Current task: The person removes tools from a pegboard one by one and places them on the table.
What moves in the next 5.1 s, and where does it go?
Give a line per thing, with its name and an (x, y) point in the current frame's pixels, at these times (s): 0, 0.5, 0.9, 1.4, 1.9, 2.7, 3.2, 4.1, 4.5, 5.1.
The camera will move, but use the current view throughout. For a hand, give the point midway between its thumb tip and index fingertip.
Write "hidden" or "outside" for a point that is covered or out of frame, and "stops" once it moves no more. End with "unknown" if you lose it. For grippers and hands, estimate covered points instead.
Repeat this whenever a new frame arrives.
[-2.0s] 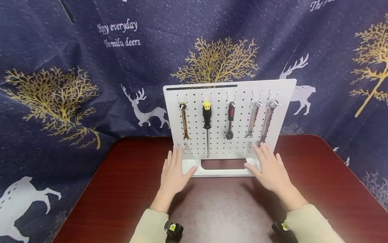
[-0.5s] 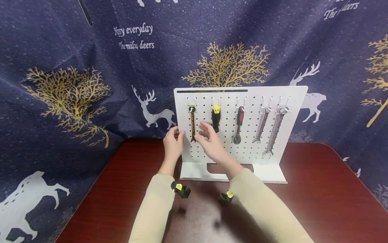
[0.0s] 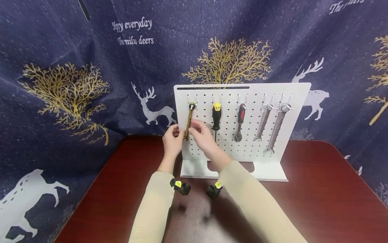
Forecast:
gold combination wrench: (189, 122) (194, 125) (194, 126) (193, 128) (201, 128) (235, 136) (262, 142) (300, 144) (304, 149) (299, 166)
right hand: (189, 125) (191, 142) (191, 148) (189, 151) (198, 154) (233, 162) (258, 166) (295, 165) (302, 170) (301, 179)

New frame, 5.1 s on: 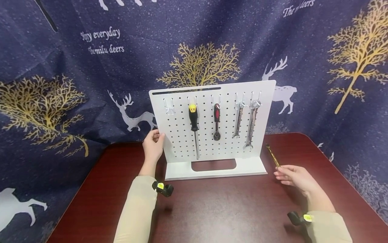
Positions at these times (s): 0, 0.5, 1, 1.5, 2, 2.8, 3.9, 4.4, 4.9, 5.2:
gold combination wrench: (274, 158) (273, 162) (271, 163) (265, 163) stops
right hand: (277, 170) (278, 174) (279, 175) (282, 172) (278, 166) (251, 155) (204, 150) (195, 146) (193, 151) (194, 153)

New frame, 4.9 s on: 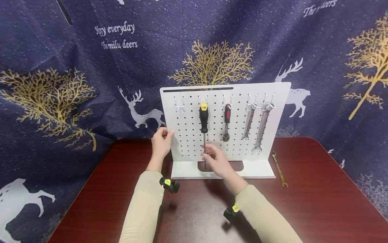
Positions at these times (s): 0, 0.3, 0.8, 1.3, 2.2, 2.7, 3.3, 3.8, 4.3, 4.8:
black and yellow screwdriver: (204, 134) (205, 134) (204, 137) (208, 139) (229, 142) (243, 144) (260, 146) (273, 150) (286, 155) (288, 160)
right hand: (202, 151) (202, 153) (202, 156) (206, 159) (226, 161) (239, 163) (256, 166) (270, 169) (286, 173) (292, 178)

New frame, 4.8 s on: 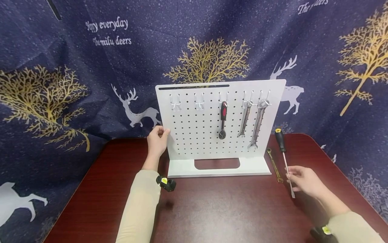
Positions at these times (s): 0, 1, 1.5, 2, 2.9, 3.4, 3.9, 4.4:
right hand: (287, 174) (288, 176) (287, 175) (285, 168) (264, 152) (249, 145) (237, 138) (226, 129)

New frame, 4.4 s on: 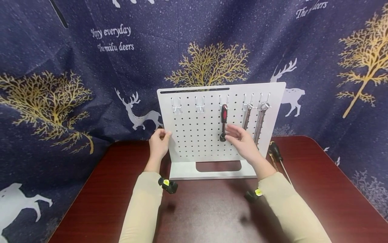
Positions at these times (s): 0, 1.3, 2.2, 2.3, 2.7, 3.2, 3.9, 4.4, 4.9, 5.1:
ratchet with red and black handle: (224, 123) (225, 127) (232, 131) (231, 134) (233, 135) (245, 139) (257, 144) (268, 145) (277, 145) (279, 147)
right hand: (226, 131) (223, 142) (230, 149) (231, 151) (233, 152) (245, 156) (258, 161) (268, 162) (276, 162) (280, 163)

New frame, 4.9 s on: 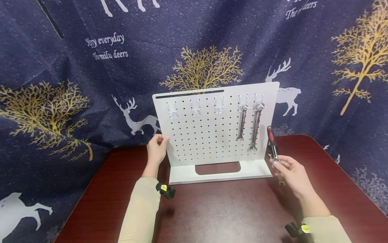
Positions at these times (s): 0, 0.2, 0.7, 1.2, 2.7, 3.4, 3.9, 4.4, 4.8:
ratchet with red and black handle: (273, 144) (275, 147) (286, 149) (290, 155) (291, 163) stops
right hand: (274, 162) (277, 163) (290, 166) (298, 170) (300, 174) (301, 168) (292, 161) (281, 155) (268, 144)

